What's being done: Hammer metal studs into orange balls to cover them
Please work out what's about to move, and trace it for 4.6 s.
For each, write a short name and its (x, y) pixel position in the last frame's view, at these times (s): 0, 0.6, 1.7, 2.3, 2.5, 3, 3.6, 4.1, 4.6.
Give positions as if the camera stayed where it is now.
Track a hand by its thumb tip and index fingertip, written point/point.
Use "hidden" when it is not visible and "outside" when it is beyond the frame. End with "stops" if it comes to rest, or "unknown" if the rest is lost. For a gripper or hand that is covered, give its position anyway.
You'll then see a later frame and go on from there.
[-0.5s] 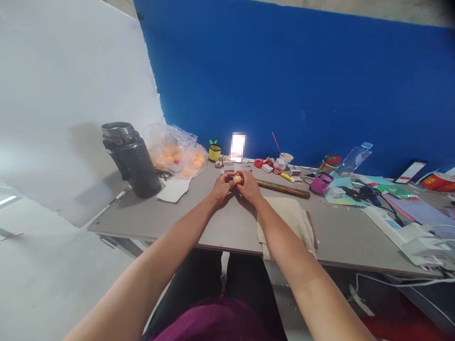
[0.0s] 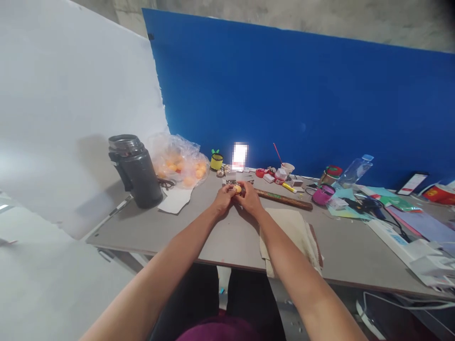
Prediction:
orange ball with metal studs: (237, 189) (231, 188) (229, 183) (228, 186) (228, 186) (227, 185) (227, 187) (226, 188) (224, 190)
claw hammer with wooden handle: (277, 198) (277, 198) (274, 198) (278, 199) (276, 197) (264, 190) (266, 191) (263, 192) (261, 192)
left hand: (240, 188)/(237, 187) (232, 187)/(233, 186) (232, 186)/(233, 183) (226, 181)/(229, 185) (228, 182)/(226, 185) (229, 182)/(229, 183) (228, 183)/(230, 183) (225, 180)/(229, 184) (224, 180)/(228, 184)
right hand: (235, 195)/(237, 183) (239, 191)/(240, 185) (250, 185)/(253, 183) (250, 190)/(254, 186) (248, 185)/(252, 184) (242, 182)/(241, 179) (242, 183)/(243, 179) (241, 184)/(242, 180) (238, 185)/(238, 182)

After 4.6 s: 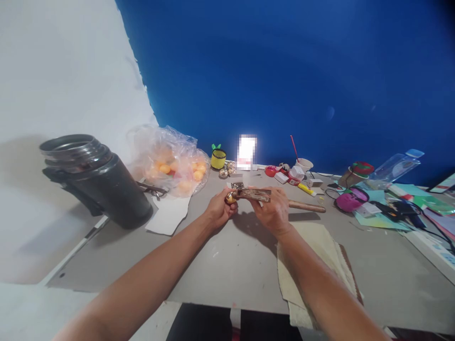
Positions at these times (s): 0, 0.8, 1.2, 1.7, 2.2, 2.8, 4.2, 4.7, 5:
claw hammer with wooden handle: (277, 200) (276, 200) (272, 202) (275, 202) (278, 201) (278, 201) (288, 204) stops
left hand: (230, 185)/(235, 191) (226, 180)/(232, 195) (230, 181)/(231, 192) (221, 181)/(228, 193) (230, 186)/(237, 189) (226, 184)/(241, 189) (234, 185)/(235, 193) (239, 203)/(238, 199) (239, 206)/(241, 206)
right hand: (250, 195)/(249, 190) (250, 196)/(251, 190) (249, 197)/(248, 193) (250, 197)/(247, 195) (252, 195)/(250, 190) (252, 195)/(250, 188) (266, 194)/(261, 189) (252, 196)/(248, 197) (252, 196)/(249, 196)

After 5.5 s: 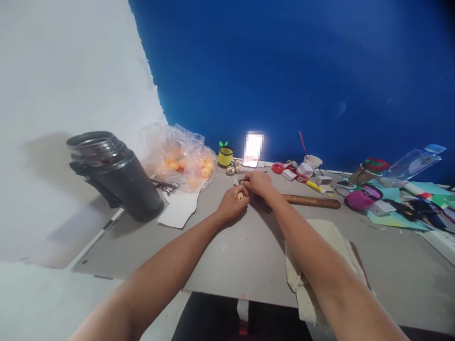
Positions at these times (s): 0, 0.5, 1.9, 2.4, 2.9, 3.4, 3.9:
left hand: (246, 201)/(247, 200) (249, 201)/(248, 202) (250, 201)/(249, 202) (254, 205)/(256, 203) (253, 205)/(254, 206) (249, 199)/(251, 196) (250, 192)/(249, 196)
right hand: (244, 183)/(245, 184) (245, 182)/(246, 183) (258, 176)/(258, 180) (265, 175)/(264, 181) (255, 184)/(253, 189) (251, 186)/(252, 191) (250, 185)/(252, 192)

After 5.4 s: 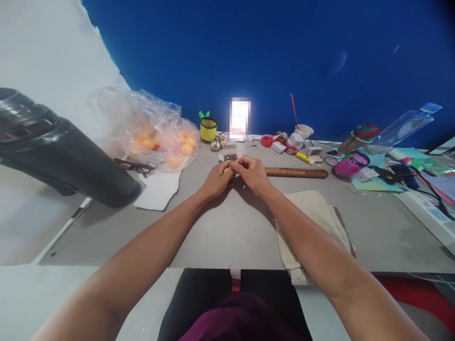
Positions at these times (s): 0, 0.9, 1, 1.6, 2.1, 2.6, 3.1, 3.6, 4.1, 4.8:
left hand: (234, 172)/(232, 176) (237, 165)/(236, 164) (237, 166)/(235, 162) (234, 176)/(234, 165) (235, 175)/(228, 165) (229, 169)/(225, 163) (234, 172)/(229, 163) (235, 175)/(232, 168) (236, 176)/(233, 167) (237, 179)/(234, 172)
right hand: (228, 162)/(234, 169) (240, 156)/(241, 159) (239, 156)/(240, 160) (236, 160)/(238, 162) (237, 159)/(240, 161) (236, 161)/(239, 160) (236, 161)/(238, 160) (233, 169)/(235, 168) stops

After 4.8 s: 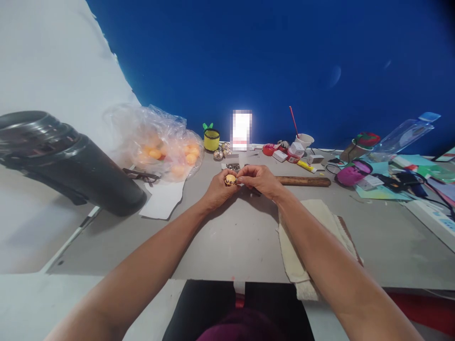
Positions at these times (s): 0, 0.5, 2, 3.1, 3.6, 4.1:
orange ball with metal studs: (230, 180) (232, 181) (233, 184) stops

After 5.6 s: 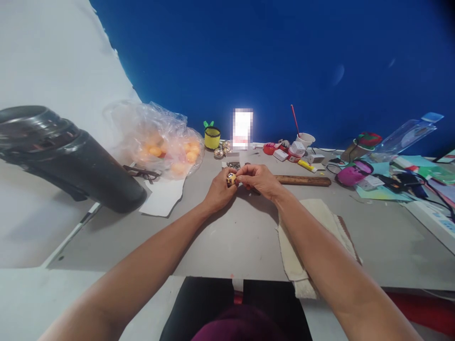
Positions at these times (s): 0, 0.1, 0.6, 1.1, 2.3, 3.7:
right hand: (236, 180)/(238, 179) (236, 181)/(238, 179) (237, 182)/(238, 181) (235, 184)/(237, 183) (234, 180)/(233, 181) (235, 168)/(240, 172)

